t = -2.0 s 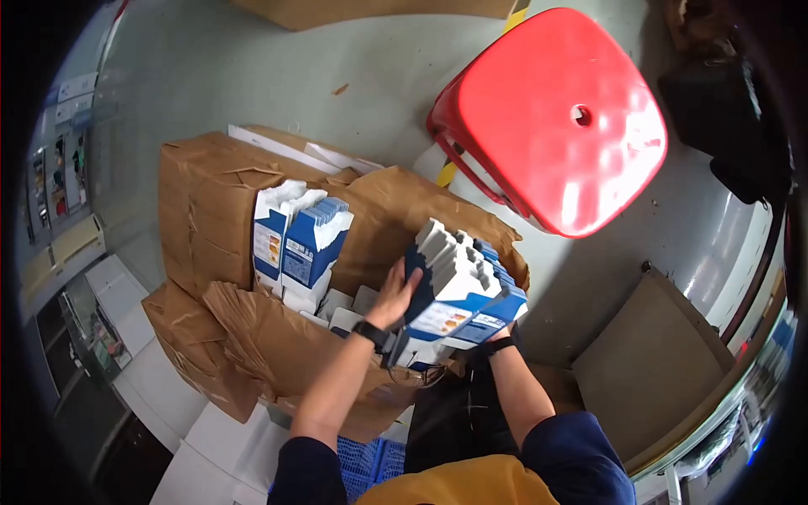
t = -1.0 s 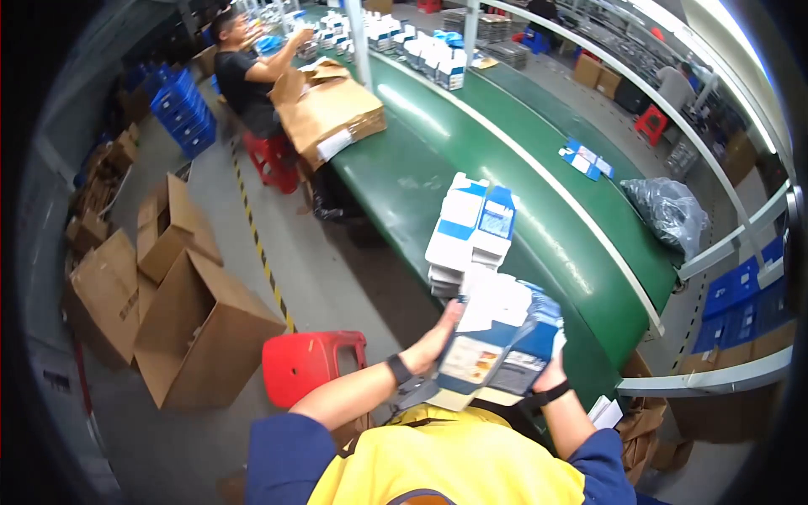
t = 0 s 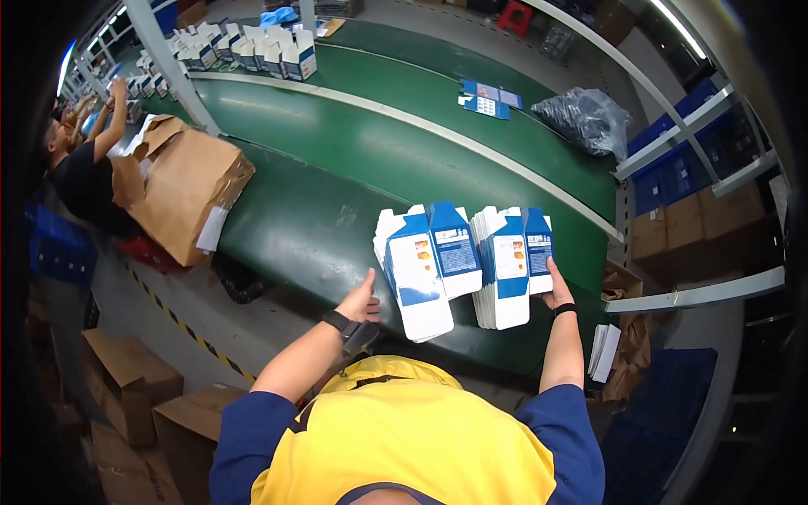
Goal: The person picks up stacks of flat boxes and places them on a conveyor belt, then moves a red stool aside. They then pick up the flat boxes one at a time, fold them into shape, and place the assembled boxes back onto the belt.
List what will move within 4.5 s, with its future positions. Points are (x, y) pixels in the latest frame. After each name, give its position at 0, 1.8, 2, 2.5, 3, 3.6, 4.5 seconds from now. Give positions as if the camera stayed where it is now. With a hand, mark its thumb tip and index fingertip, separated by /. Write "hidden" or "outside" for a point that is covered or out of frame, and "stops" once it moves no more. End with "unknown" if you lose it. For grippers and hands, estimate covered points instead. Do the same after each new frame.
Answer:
stack of flat blue boxes: (511, 263) (362, 240) (398, 250) (428, 264) (429, 251) stops
stack of flat blue boxes: (427, 265) (288, 200) (314, 197) (359, 205) (355, 214) (302, 200) (274, 187)
left hand: (373, 268)/(373, 291) (266, 206)/(275, 202) (303, 221)/(297, 188) (329, 214)/(329, 193) (322, 225)/(344, 219) (266, 191)/(298, 205) (257, 200)/(256, 182)
right hand: (549, 258)/(535, 260) (355, 235)/(399, 218) (383, 248)/(428, 231) (454, 263)/(473, 245) (373, 192)/(407, 181) (304, 234)/(342, 193) (281, 232)/(296, 207)

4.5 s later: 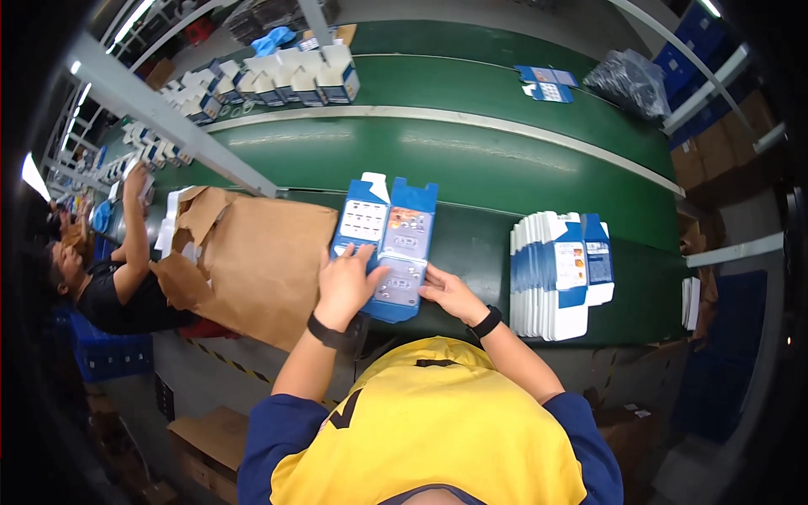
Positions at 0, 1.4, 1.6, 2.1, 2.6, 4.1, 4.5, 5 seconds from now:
stack of flat blue boxes: (562, 271) (607, 272) (584, 268) (460, 249) (460, 254) (454, 259) (459, 259) (467, 252)
left hand: (383, 271)/(368, 249) (604, 283)/(580, 241) (597, 282)/(568, 235) (511, 297)/(507, 251) (399, 265)/(375, 239) (458, 253)/(453, 228) (460, 262)/(439, 242) (469, 245)/(457, 244)
right hand: (421, 294)/(419, 258) (635, 263)/(612, 262) (612, 271)/(591, 266) (505, 278)/(500, 261) (491, 302)/(478, 279) (465, 256)/(458, 239) (465, 266)/(456, 252) (467, 247)/(461, 241)

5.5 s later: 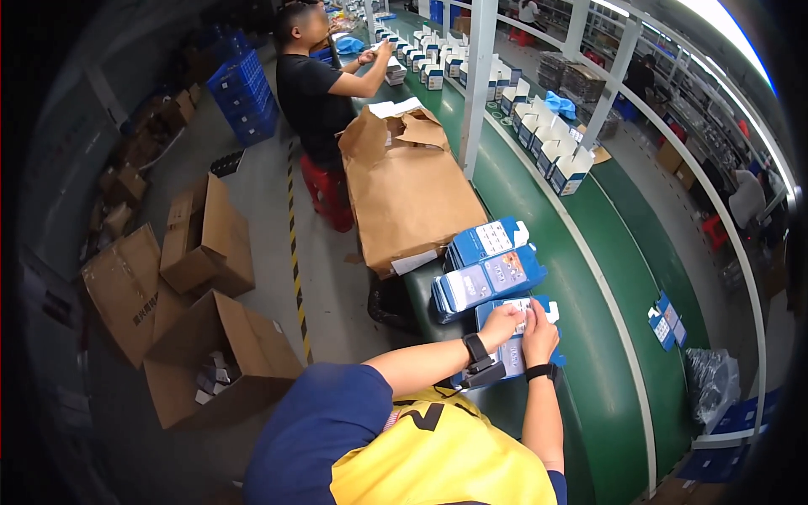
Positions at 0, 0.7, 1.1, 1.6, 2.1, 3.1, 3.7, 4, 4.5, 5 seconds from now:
left hand: (524, 313)/(522, 322) (523, 313)/(518, 319) (521, 335)/(517, 337) (488, 262)/(486, 253) (508, 265)/(505, 265) (496, 265)/(493, 259) (497, 254)/(491, 255) (496, 264)/(491, 264) (475, 327)/(485, 307) (495, 327)/(520, 298)
right hand: (530, 311)/(532, 300) (532, 301)/(535, 297) (561, 303)/(563, 297) (540, 337)/(542, 331) (506, 301)/(512, 290) (498, 269)/(498, 266) (503, 252)/(517, 238) (538, 237)/(547, 233) (566, 382)/(569, 385) (520, 370)/(499, 354)

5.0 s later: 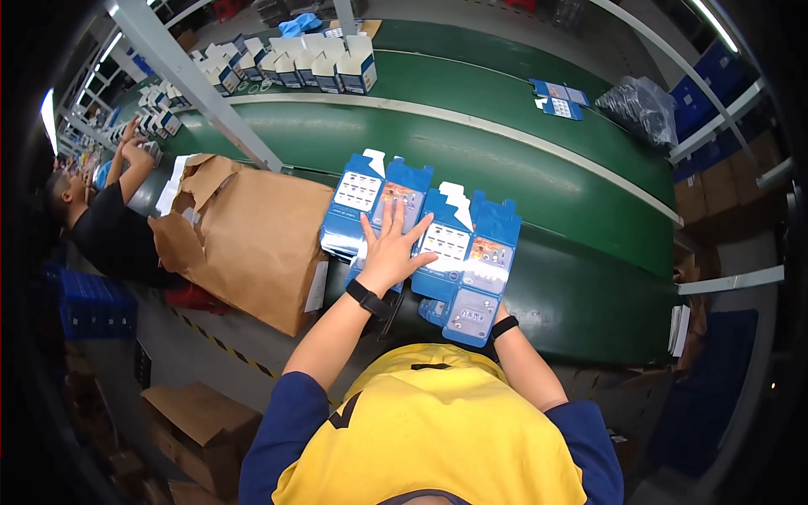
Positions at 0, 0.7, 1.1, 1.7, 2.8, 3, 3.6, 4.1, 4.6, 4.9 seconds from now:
stack of flat blue boxes: (375, 215) (371, 223) (366, 230) stops
red plastic stool: hidden hidden hidden hidden (426, 469) (435, 453) (444, 446) (471, 399) stops
blue and white product box: hidden (466, 257) (464, 257) (614, 307) (469, 257) stops
left hand: (434, 260)/(426, 216) (444, 262)/(417, 223) (470, 272)/(441, 232) (619, 277)/(613, 259) (438, 396)/(424, 396) (470, 415)/(462, 415) (475, 428)/(471, 422) (498, 372)/(494, 366) (513, 412)/(504, 405) (554, 442)/(546, 436)
right hand: (491, 262)/(459, 266) (493, 271)/(490, 267) (507, 268)/(513, 274) (634, 325)/(629, 277) (531, 242)/(530, 256) (561, 292)/(562, 273) (596, 312)/(594, 289) unknown

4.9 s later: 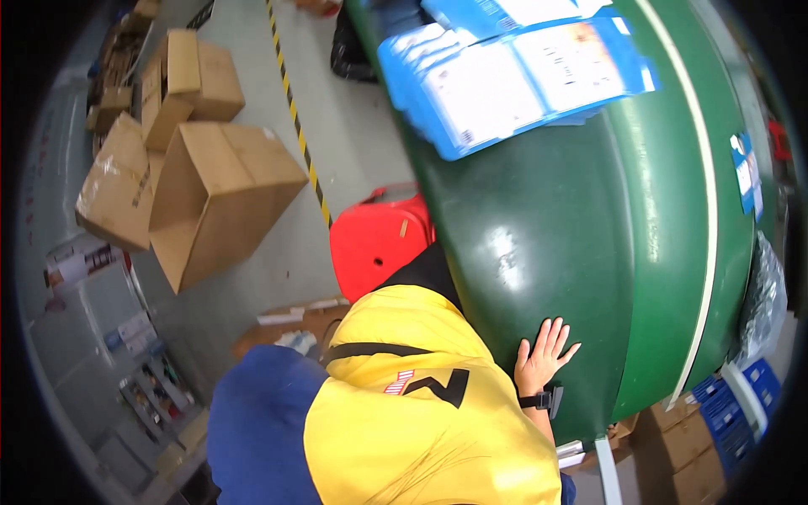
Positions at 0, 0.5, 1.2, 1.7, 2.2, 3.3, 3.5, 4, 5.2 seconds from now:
stack of flat blue boxes: (511, 76) (511, 76) (511, 76) (511, 76) (511, 76) (511, 76) (511, 76) (519, 65) (507, 58)
blue and white product box: (524, 69) (524, 69) (524, 69) (524, 69) (524, 69) (524, 69) (524, 69) (548, 52) (553, 356)
left hand: (374, 375)/(378, 362) (326, 204)/(330, 199) unknown
right hand: (525, 340)/(549, 320) (518, 335)/(546, 316) (523, 328)/(555, 316) (506, 323)/(536, 318) (520, 320)/(550, 316) (585, 383)/(608, 385) (582, 345)/(609, 342) (545, 322)/(579, 313) (509, 354)/(524, 349)

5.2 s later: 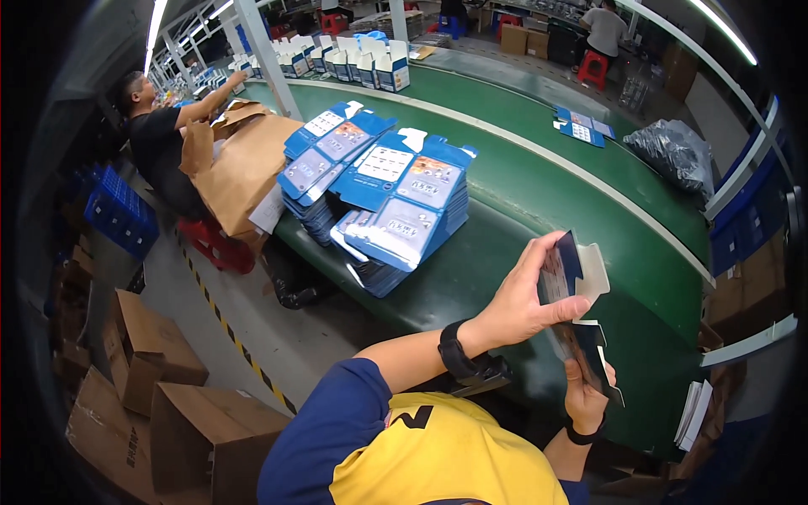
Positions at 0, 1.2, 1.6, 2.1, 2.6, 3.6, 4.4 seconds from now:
blue and white product box: (578, 316) (560, 334) (568, 336) (562, 330) (559, 335) (536, 243) (595, 191)
left hand: (581, 313)/(565, 237) (526, 347)/(540, 272) (527, 352)/(554, 349) (533, 354)/(565, 326) (536, 357)/(575, 305) (499, 299)/(530, 296) (392, 205)/(375, 138)
right hand: (560, 362)/(565, 350) (561, 369)/(595, 295) (592, 351)/(609, 299) (560, 345)/(579, 309) (575, 339)/(574, 295) (554, 276)/(538, 231) (564, 246)/(584, 225)

